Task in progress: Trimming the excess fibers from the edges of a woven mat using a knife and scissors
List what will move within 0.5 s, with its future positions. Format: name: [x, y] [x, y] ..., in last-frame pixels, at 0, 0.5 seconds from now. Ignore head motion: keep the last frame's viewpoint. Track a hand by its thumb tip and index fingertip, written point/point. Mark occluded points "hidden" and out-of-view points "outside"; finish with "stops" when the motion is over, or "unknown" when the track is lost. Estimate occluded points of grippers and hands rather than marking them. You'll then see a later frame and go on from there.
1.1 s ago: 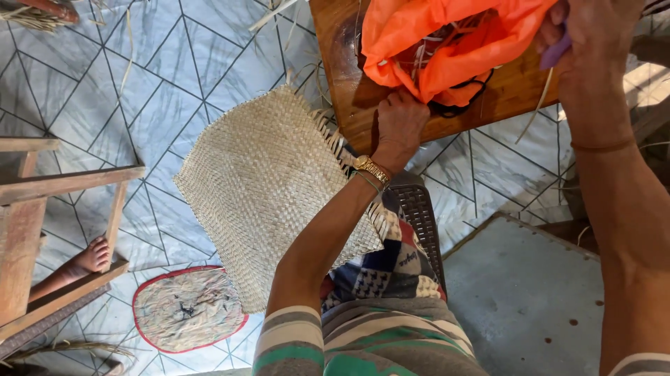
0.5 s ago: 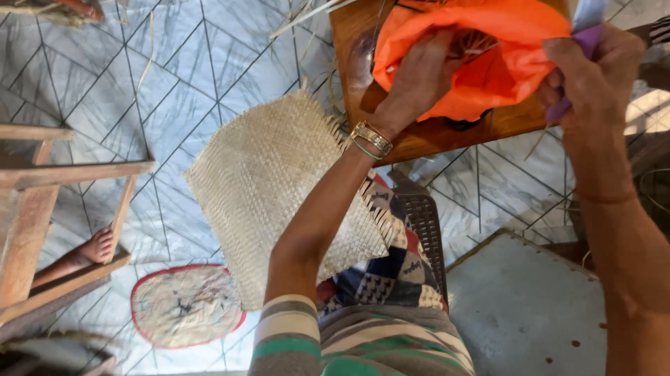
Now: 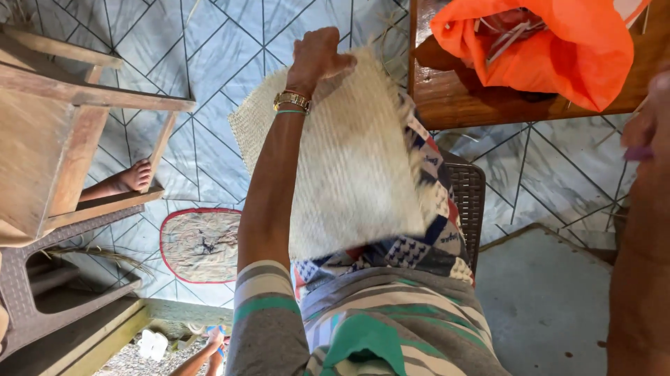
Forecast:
woven straw mat: [345, 162] [309, 247]
knife with purple handle: [639, 154] [492, 191]
left hand: [350, 60]/[336, 50] [336, 144]/[341, 141]
right hand: [631, 132]/[640, 139] [474, 224]/[473, 219]

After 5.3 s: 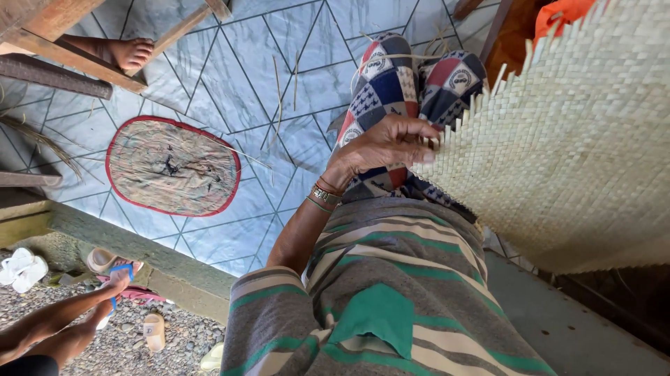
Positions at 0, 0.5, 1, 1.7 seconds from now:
woven straw mat: [571, 157] [577, 119] [525, 124] [522, 133]
knife with purple handle: hidden hidden [488, 52] [510, 55]
left hand: [433, 152]/[443, 141] [505, 240]/[498, 236] [492, 205]/[492, 203] [439, 135]/[435, 124]

